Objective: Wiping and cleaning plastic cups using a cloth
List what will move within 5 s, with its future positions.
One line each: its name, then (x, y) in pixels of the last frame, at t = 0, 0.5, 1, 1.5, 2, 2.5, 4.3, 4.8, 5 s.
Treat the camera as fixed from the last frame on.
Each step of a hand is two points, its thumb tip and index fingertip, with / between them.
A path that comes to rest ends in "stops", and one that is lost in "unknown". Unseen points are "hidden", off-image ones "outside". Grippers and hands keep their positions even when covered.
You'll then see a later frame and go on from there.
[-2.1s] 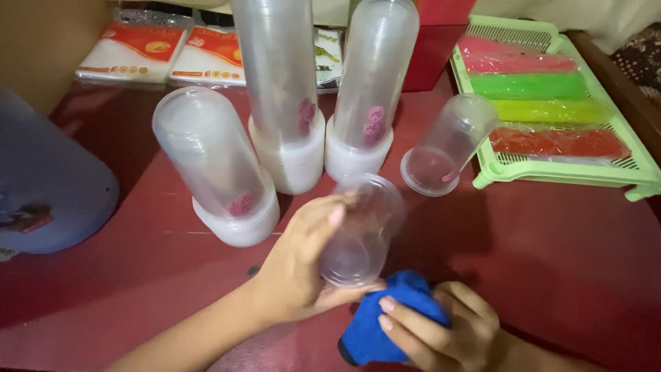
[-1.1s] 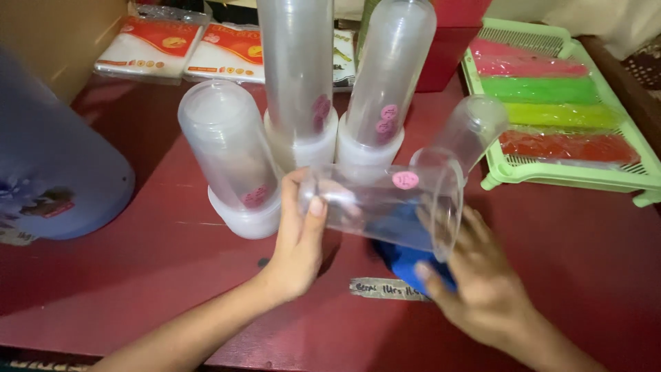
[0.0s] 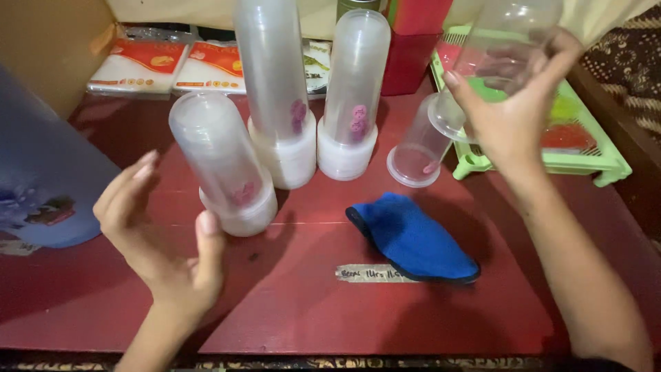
clear plastic cup with pink sticker: (494, 64) (450, 104) (430, 140) (429, 134) stops
clear plastic cup with pink sticker: (217, 150) (217, 150) (217, 149) (238, 150) (222, 152) (293, 100) (346, 228) (339, 224) (334, 220)
blue cloth with black trim: (413, 240) (413, 240) (413, 240) (413, 240) (413, 240) (413, 240) (396, 228) (389, 215) (404, 240)
short stack of clear plastic cups: (225, 170) (224, 172) (225, 171) (240, 175) (242, 176) (248, 185) (241, 171) stops
left hand: (201, 216)/(145, 178) (242, 232)/(189, 188) (259, 229)/(206, 173) (260, 227)/(220, 173) (254, 230)/(221, 171) (258, 235)/(172, 183) (339, 210)/(343, 217) (332, 203)/(343, 207) (328, 192)/(334, 183)
right hand: (450, 73)/(534, 32) (443, 111)/(483, 66) (424, 151)/(457, 117) (338, 216)/(362, 129) (199, 174)/(210, 83) (374, 150)/(444, 15) (374, 248)/(393, 227) (378, 238)/(382, 190) (388, 229)/(390, 199)

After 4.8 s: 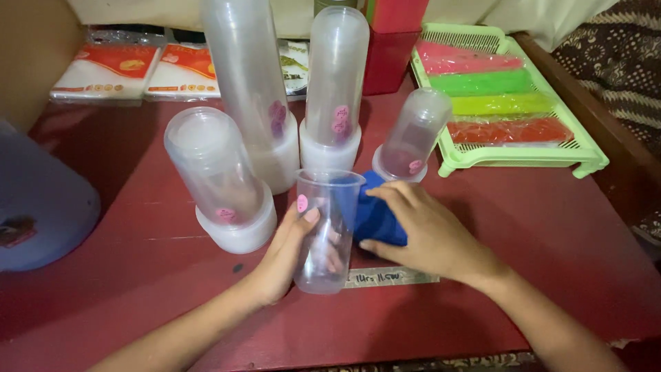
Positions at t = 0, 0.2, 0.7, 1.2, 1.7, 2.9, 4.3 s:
clear plastic cup with pink sticker: (326, 231) (322, 228) (310, 215) (302, 212) (316, 233) (326, 224) (331, 251)
blue cloth with black trim: (377, 219) (393, 244) (403, 251) (388, 258) (393, 247) (403, 219) (382, 243)
left hand: (318, 211)/(330, 213) (314, 200)/(319, 189) (280, 192)/(328, 187) (267, 190)/(332, 195) (279, 211)/(333, 210) (307, 204)/(326, 206) (330, 225)/(339, 218)
right hand: (367, 244)/(369, 195) (377, 234)/(378, 204) (380, 209)/(373, 177) (389, 236)/(413, 197) (418, 203)/(435, 195) (389, 226)/(404, 164) (383, 251)/(371, 232)

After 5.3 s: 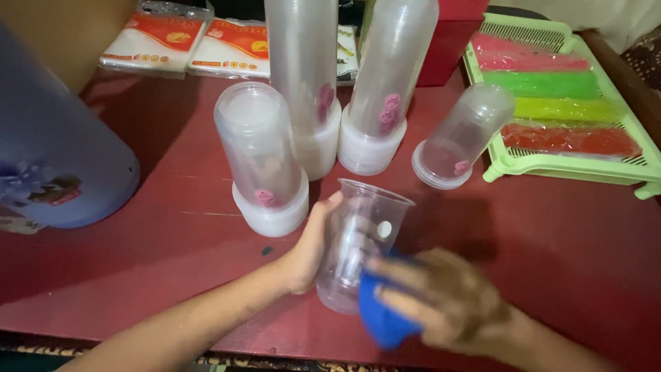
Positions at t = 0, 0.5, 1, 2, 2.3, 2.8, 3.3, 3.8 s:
clear plastic cup with pink sticker: (359, 246) (361, 256) (359, 249) (365, 254) (362, 258) (367, 257) (363, 253) (361, 256)
blue cloth with black trim: (388, 302) (396, 324) (385, 301) (408, 266) (381, 316) (382, 318) (389, 305) (413, 264)
left hand: (344, 193)/(380, 216) (345, 191)/(383, 221) (350, 191)/(369, 224) (348, 196)/(373, 225) (350, 202)/(373, 221) (354, 203)/(361, 209) (365, 216)/(373, 215) (358, 198)/(374, 223)
right hand: (406, 305)/(384, 291) (376, 345)/(361, 346) (399, 309)/(381, 291) (414, 279)/(398, 255) (385, 318)/(369, 315) (408, 342)/(369, 307) (413, 328)/(376, 290) (430, 279)/(402, 252)

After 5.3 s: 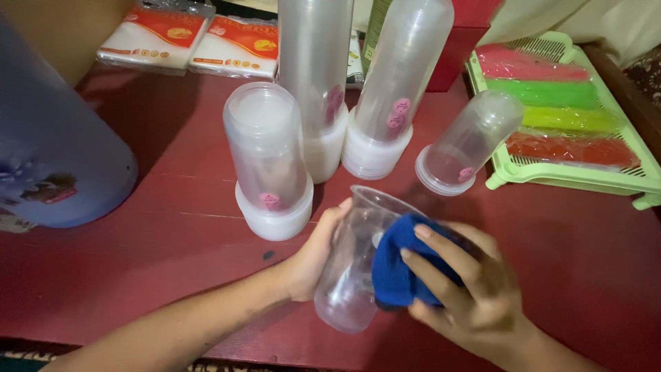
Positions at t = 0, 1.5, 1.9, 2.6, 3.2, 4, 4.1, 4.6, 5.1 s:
clear plastic cup with pink sticker: (362, 258) (370, 239) (379, 248) (372, 238) (367, 232) (372, 232) (381, 231) stops
blue cloth with black trim: (415, 262) (409, 249) (425, 252) (391, 275) (396, 278) (391, 288) (398, 283) (394, 286) (393, 287)
left hand: (351, 200)/(392, 216) (366, 220)/(377, 194) (368, 224)/(373, 197) (352, 205)/(380, 200) (371, 223)/(365, 195) (359, 207)/(369, 189) (365, 215)/(382, 199) (373, 220)/(378, 198) (372, 226)/(378, 201)
right hand: (404, 291)/(406, 255) (424, 259)/(390, 257) (436, 260)/(409, 270) (394, 287)/(375, 285) (397, 295)/(378, 288) (389, 302)/(375, 296) (395, 301)/(380, 293) (390, 300)/(375, 295) (388, 296)/(375, 293)

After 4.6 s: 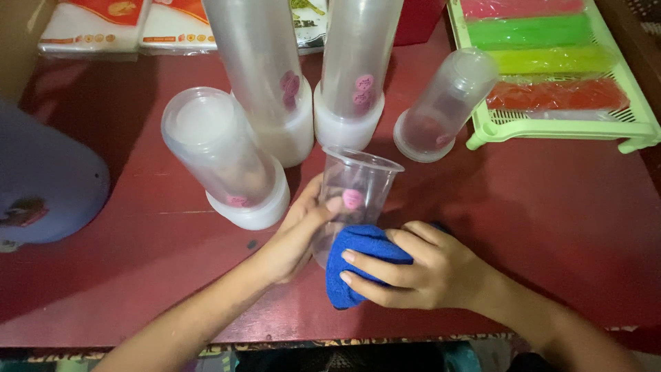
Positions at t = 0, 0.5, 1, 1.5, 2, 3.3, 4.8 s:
clear plastic cup with pink sticker: (350, 209) (350, 211) (350, 209) (347, 211) (350, 217) (378, 186) (384, 192)
blue cloth with black trim: (364, 265) (362, 265) (360, 264) (425, 211) (425, 216) (429, 214) (444, 207)
left hand: (342, 201)/(351, 173) (341, 206)/(351, 175) (340, 203)/(350, 174) (347, 207)/(344, 174) (351, 218)/(347, 184) (352, 247)/(346, 172) (375, 256)/(358, 177)
right hand: (362, 277)/(345, 276) (359, 272)/(344, 274) (358, 276)/(340, 276) (430, 243)/(432, 193) (433, 218)/(448, 174) (442, 211)/(467, 177) (454, 175)/(456, 160)

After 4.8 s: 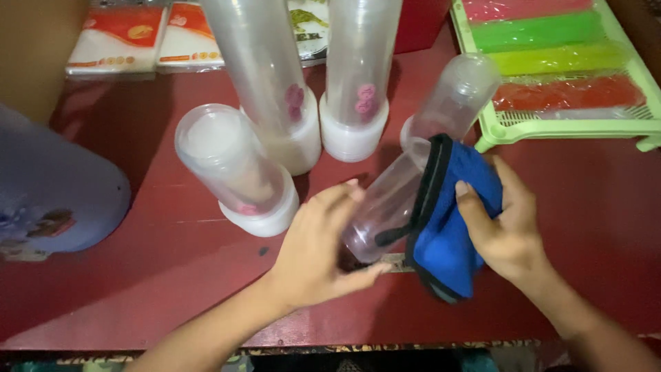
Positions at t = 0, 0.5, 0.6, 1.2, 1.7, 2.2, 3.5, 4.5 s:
clear plastic cup with pink sticker: (390, 205) (369, 197) (378, 190) (357, 173) (380, 180) (355, 183) (344, 191) (568, 11)
blue cloth with black trim: (452, 217) (428, 215) (439, 210) (444, 192) (369, 283) (380, 259) (398, 280) (406, 283)
left hand: (382, 271)/(362, 193) (322, 190)/(367, 210) (342, 205)/(359, 196) (303, 181)/(355, 192) (326, 203)/(368, 208) (341, 217)/(382, 214) (365, 246)/(351, 188) (379, 268)/(382, 226)
right hand: (461, 185)/(462, 170) (429, 210)/(445, 173) (443, 202)/(457, 173) (443, 192)/(466, 165) (382, 294)/(385, 299) (387, 276)/(374, 256) (412, 222)/(385, 199) outside

